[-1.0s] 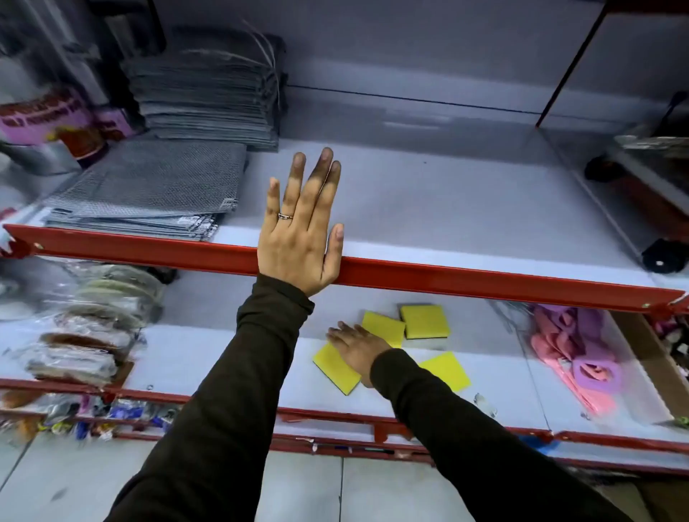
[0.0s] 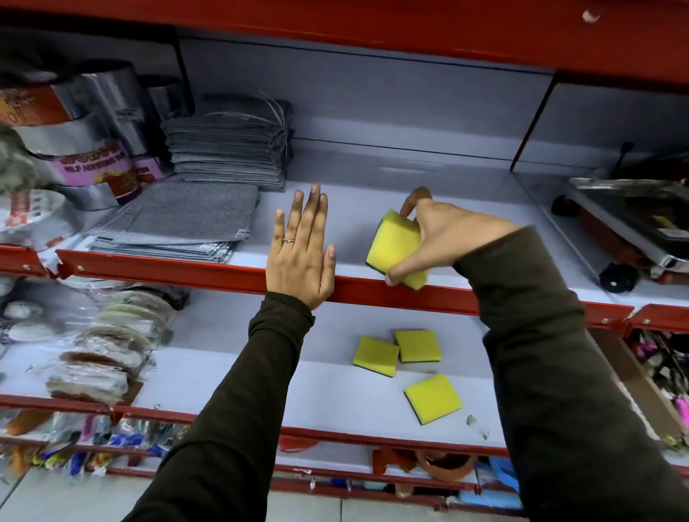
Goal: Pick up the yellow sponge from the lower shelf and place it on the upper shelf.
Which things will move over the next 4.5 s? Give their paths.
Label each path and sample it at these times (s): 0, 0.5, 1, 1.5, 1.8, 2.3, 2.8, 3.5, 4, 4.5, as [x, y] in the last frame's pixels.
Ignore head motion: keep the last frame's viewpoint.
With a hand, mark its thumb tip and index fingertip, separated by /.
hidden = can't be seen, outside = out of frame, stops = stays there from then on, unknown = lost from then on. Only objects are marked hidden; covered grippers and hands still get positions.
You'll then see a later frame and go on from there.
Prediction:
yellow sponge: [395, 250] [371, 251] stops
yellow sponge: [377, 355] [377, 355] [377, 355] [364, 380] [370, 396] [425, 254] [423, 260] stops
yellow sponge: [418, 346] [418, 346] [418, 346] [418, 346] [418, 346] [418, 346] [418, 346] [415, 340] [402, 397] [477, 258]
right hand: [383, 279]/[404, 217] [375, 302]/[377, 267] [384, 363]/[359, 343] [370, 408]/[361, 354] [377, 427]/[382, 379] [434, 283]/[433, 233] [402, 381]/[410, 364] [397, 352]/[437, 341] [405, 433]/[405, 388] [486, 287]/[465, 224]

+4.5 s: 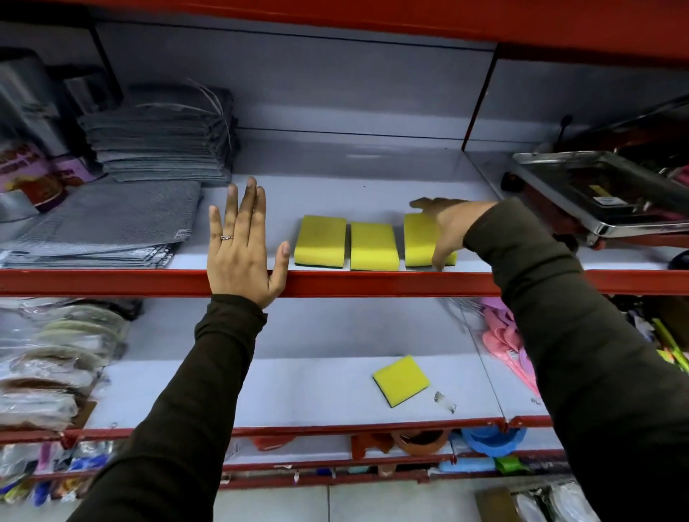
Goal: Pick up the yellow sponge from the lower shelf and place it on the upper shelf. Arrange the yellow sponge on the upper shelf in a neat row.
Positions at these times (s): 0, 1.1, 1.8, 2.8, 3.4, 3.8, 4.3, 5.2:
yellow sponge: [321, 241] [321, 241] [321, 241] [324, 238] [307, 243] stops
yellow sponge: [374, 246] [374, 246] [374, 246] [372, 245] [356, 249] stops
yellow sponge: [426, 240] [426, 247] [426, 247] [426, 247] [426, 247] [425, 245] [405, 249] [398, 251]
yellow sponge: [401, 381] [394, 390] [490, 244] [475, 244] [475, 244] [472, 245] [452, 249] [447, 248]
left hand: [282, 235]/[252, 185] [280, 238]/[251, 186] [278, 238]/[250, 185] [321, 262]/[324, 245] [310, 268]/[317, 257] [430, 265]/[428, 253] [413, 268]/[409, 260] [343, 266]/[345, 248]
right hand: [436, 268]/[414, 206] [395, 423]/[412, 377] [522, 272]/[487, 216] [388, 284]/[368, 251] [388, 290]/[366, 254] [487, 283]/[473, 247] [475, 297]/[449, 258] [433, 281]/[409, 253]

